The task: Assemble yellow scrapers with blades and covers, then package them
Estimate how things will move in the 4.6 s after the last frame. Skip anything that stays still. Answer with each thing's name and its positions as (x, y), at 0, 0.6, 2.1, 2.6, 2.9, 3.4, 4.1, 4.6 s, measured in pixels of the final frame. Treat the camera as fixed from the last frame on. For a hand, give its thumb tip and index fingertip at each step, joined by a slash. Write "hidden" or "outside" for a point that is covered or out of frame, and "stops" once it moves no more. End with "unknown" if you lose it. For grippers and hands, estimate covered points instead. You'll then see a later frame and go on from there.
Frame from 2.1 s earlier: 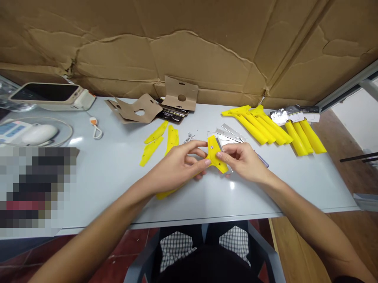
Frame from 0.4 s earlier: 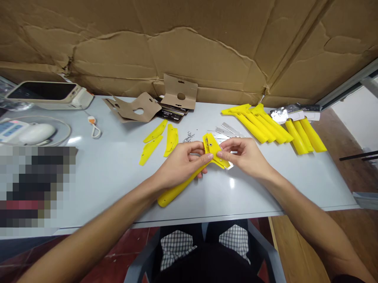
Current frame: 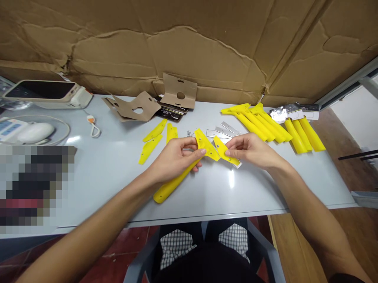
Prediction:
yellow scraper handle: (184, 173) (176, 168) (191, 184) (190, 184) (191, 188) (184, 185) (180, 185) (181, 182)
yellow scraper cover plate: (224, 152) (221, 168) stops
metal scraper blade: (229, 154) (227, 159) (218, 150) (218, 151) (216, 156) (209, 152) (205, 150) (203, 148)
left hand: (211, 152)/(206, 152) (202, 145)/(197, 147) (218, 164)/(217, 158) (218, 164)/(216, 161) (218, 160)/(216, 159) (211, 156)/(210, 157) (209, 153)/(205, 157) (204, 147)/(203, 155)
right hand: (222, 156)/(224, 151) (221, 161)/(225, 157) (212, 151)/(214, 147) (211, 151)/(214, 150) (207, 155)/(213, 156) (217, 164)/(215, 165) (211, 162)/(215, 167) (209, 165)/(217, 171)

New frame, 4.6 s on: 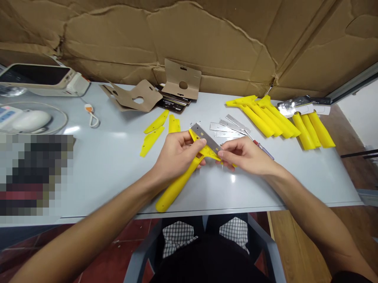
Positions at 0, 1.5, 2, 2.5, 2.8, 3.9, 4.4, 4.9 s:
yellow scraper handle: (185, 176) (216, 174) (221, 173) (219, 174) (218, 177) (214, 174) (210, 173) (200, 167)
yellow scraper cover plate: (224, 164) (224, 164) (224, 161) (192, 122) (225, 142) (223, 137) (221, 137) (217, 133)
metal scraper blade: (208, 141) (222, 132) (226, 132) (223, 135) (223, 136) (221, 133) (220, 133) (218, 128)
left hand: (209, 140)/(207, 148) (209, 153)/(211, 154) (211, 158)/(213, 155) (179, 128)/(179, 120) (211, 143)/(211, 137) (225, 143)/(224, 143) (225, 142)/(221, 142) (218, 138)/(217, 139)
right hand: (214, 159)/(222, 165) (238, 141)/(242, 151) (241, 144)/(245, 151) (238, 144)/(243, 153) (236, 147)/(241, 155) (235, 147)/(238, 155) (239, 137)/(237, 155) (223, 142)/(230, 149)

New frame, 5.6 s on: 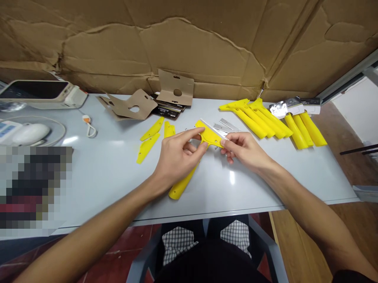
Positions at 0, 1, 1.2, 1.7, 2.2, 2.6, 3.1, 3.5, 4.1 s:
yellow scraper handle: (191, 167) (191, 165) (187, 162) (188, 162) (189, 158) (189, 157) (192, 155) (196, 156) (192, 155)
yellow scraper cover plate: (209, 135) (207, 136) (205, 139) (208, 142) (210, 141) (208, 138) (211, 142) (217, 142) (214, 141)
metal scraper blade: (213, 130) (211, 131) (210, 135) (212, 138) (215, 137) (214, 134) (217, 138) (223, 139) (220, 137)
left hand: (206, 144)/(205, 131) (203, 152)/(208, 138) (200, 150)/(204, 146) (199, 151)/(206, 148) (203, 149)/(208, 146) (201, 147)/(204, 133) (202, 148)/(208, 138) (206, 149)/(214, 136) (207, 152)/(210, 133)
right hand: (219, 141)/(223, 151) (214, 145)/(220, 154) (210, 152)/(218, 159) (210, 157)/(222, 161) (211, 158)/(222, 163) (211, 158)/(223, 162) (210, 159)/(225, 164) (220, 161)/(233, 165) (219, 156)/(227, 162)

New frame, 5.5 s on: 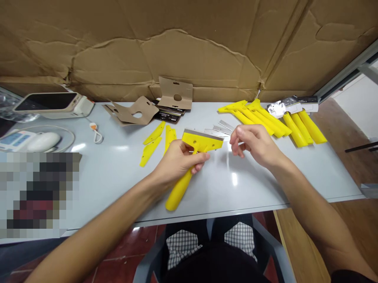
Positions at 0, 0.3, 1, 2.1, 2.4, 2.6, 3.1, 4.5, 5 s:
yellow scraper cover plate: (203, 142) (197, 138) (199, 140) (201, 143) (200, 144) (201, 144) (200, 143) (196, 140) (195, 138)
metal scraper blade: (204, 134) (198, 130) (200, 132) (202, 136) (201, 136) (201, 136) (200, 135) (196, 133) (194, 131)
small screwdriver with clear purple handle: hidden hidden hidden hidden hidden hidden hidden (251, 144) (241, 157)
tiny metal screw: hidden hidden hidden (213, 147) (211, 147) (211, 146) (212, 146) (208, 141) (206, 140)
left hand: (213, 157)/(205, 156) (209, 152)/(199, 152) (210, 153)/(200, 152) (214, 158)/(208, 157) (214, 161)/(208, 157) (213, 160)/(208, 157) (212, 156)/(207, 154) (210, 150)/(201, 153) (209, 149)/(201, 151)
right hand: (231, 129)/(232, 147) (226, 142)/(221, 141) (232, 143)/(226, 149) (216, 149)/(212, 151) (214, 149)/(211, 149) (214, 149)/(208, 146) (217, 152)/(212, 150) (250, 149)/(249, 145) (242, 160)/(236, 156)

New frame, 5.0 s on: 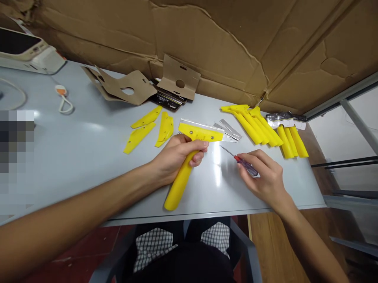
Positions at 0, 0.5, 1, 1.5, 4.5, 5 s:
small screwdriver with clear purple handle: (240, 160) (236, 154) (241, 147) (227, 130) (235, 134) (236, 134)
right hand: (242, 163)/(237, 159) (238, 157)/(233, 153) (243, 151)/(240, 150) (236, 127)/(229, 129) (228, 149)/(230, 133) (234, 138)/(231, 132)

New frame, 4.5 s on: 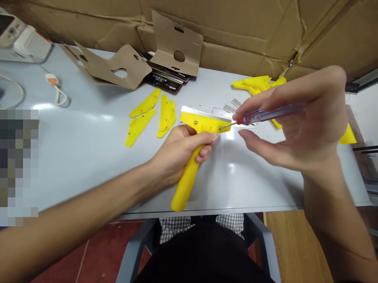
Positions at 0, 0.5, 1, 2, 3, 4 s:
right hand: (245, 139)/(250, 115) (255, 122)/(251, 114) (254, 124)/(248, 121) (264, 123)/(268, 119) (259, 123)/(262, 119) (261, 121)/(264, 118)

